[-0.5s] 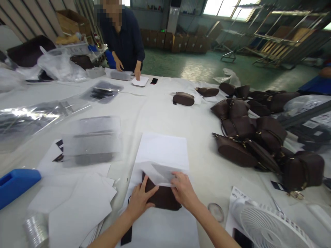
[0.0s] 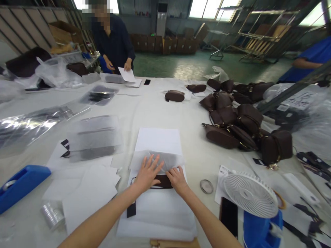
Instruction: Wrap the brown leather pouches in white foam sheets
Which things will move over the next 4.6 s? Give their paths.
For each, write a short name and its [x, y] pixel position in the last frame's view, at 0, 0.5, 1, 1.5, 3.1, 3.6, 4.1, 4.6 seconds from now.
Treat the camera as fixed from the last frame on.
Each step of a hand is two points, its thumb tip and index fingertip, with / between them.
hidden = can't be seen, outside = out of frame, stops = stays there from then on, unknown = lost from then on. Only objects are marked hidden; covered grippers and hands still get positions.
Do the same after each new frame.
brown leather pouch: [161, 172] [158, 170] [157, 170] [159, 170] [160, 174] [159, 173] [158, 171] [152, 170]
large white foam sheet: [159, 167] [157, 167] [157, 168] [159, 168] [162, 170] [158, 170] [157, 170] [151, 169]
left hand: [159, 183]/[162, 165] [150, 186]/[158, 173] [149, 189]/[155, 172] [134, 183]/[149, 181] [151, 179]/[153, 180] [152, 178]/[159, 171] [150, 177]/[160, 173] [143, 178]/[155, 174]
right hand: [169, 174]/[166, 174] [183, 233]/[176, 222] [173, 242]/[165, 227] [166, 233]/[161, 233] [177, 164]/[181, 158] [180, 173]/[175, 168] [175, 179]/[171, 176] outside

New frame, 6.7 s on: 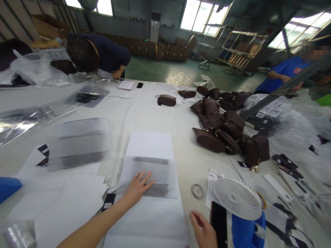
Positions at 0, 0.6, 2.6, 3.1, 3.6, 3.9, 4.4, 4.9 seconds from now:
clear tape strip: [191, 214] [159, 183] hidden hidden hidden hidden hidden hidden
clear tape strip: hidden hidden hidden hidden hidden [154, 189] [146, 184] [149, 185]
left hand: [142, 185]/[154, 180] [147, 188]/[156, 182] [136, 183]/[137, 174] [134, 187]/[135, 175] [136, 185]/[140, 176] [136, 187]/[143, 178] [137, 187]/[148, 175] [138, 186]/[148, 173]
right hand: [193, 218]/[192, 216] [163, 183]/[163, 185] outside unknown

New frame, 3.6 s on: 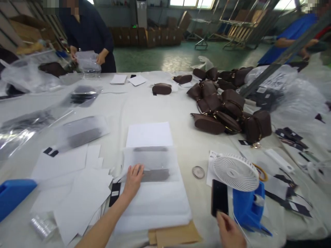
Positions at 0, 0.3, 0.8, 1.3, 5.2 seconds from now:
brown leather pouch: [151, 164] [151, 164] [150, 161] [150, 162] [72, 152]
large white foam sheet: [149, 164] [151, 164] [150, 162] [150, 163] [74, 151]
brown leather pouch: [208, 125] [208, 125] [208, 125] [208, 125] [189, 163]
clear tape strip: hidden [158, 176] [151, 172] [153, 172] hidden
left hand: [142, 174]/[145, 166] [141, 176]/[147, 167] [142, 175]/[151, 164] [143, 174]/[151, 162] [150, 172]/[158, 146]

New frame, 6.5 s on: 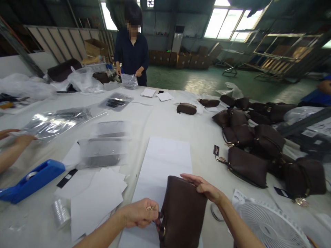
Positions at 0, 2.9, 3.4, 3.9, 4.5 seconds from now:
brown leather pouch: [183, 212] hidden hidden [155, 186] [161, 182]
small white foam sheet: hidden hidden [308, 219] [236, 234] [182, 234]
right hand: [198, 190]/[182, 176] [305, 247]/outside [310, 221]/[318, 224] [250, 223]/[242, 212] [188, 247]/outside

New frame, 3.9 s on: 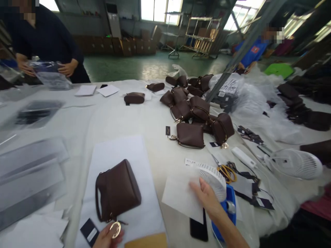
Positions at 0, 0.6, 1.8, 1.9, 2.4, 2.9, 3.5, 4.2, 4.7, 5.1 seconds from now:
brown leather pouch: [118, 191] [121, 184] [122, 183] [122, 182] [126, 181] [128, 183] [128, 184] stops
small white foam sheet: [183, 196] [151, 221] [150, 237] [151, 236] [133, 247] [128, 236] [116, 236] [120, 233] [117, 235] [115, 233]
left hand: [120, 221]/[118, 223] [121, 215]/[123, 219] [125, 208]/[123, 214] [125, 208]/[122, 215] [127, 200]/[132, 209] [120, 214]/[123, 224] [113, 215]/[110, 212] [122, 221]/[123, 218] [119, 217]/[123, 219] [118, 218]/[122, 218]
right hand: [190, 182]/[187, 175] [156, 229]/[158, 229] [158, 221]/[157, 217] [159, 221]/[158, 217] [139, 223]/[138, 223] [130, 216]/[130, 216] [120, 215]/[125, 212] [129, 220]/[129, 222] [123, 224]/[121, 220] [121, 216]/[123, 223]

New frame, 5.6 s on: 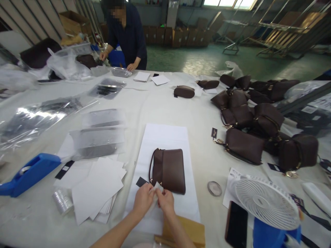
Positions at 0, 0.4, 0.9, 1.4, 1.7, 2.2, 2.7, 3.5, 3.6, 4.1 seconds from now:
brown leather pouch: [169, 170] [169, 169] [169, 168] [168, 169] [162, 169] [160, 169] [160, 168] [166, 168] stops
small white foam sheet: [158, 189] [158, 188] [159, 188] [156, 191] [150, 192] [148, 193] [147, 191] [155, 193] [155, 193] [156, 197]
left hand: [155, 190]/[154, 192] [156, 195]/[160, 190] [154, 200]/[160, 192] [159, 192]/[158, 196] [154, 194]/[152, 196] [151, 195]/[148, 194] [149, 193]/[146, 194] [158, 194]/[154, 198] [159, 196]/[155, 198] [157, 189]/[156, 197]
right hand: [157, 188]/[159, 195] [156, 186]/[158, 191] [156, 187]/[158, 190] [158, 187]/[159, 196] [195, 201]/[190, 205] outside outside [161, 196]/[162, 202] [159, 193]/[161, 200] [160, 195]/[162, 196]

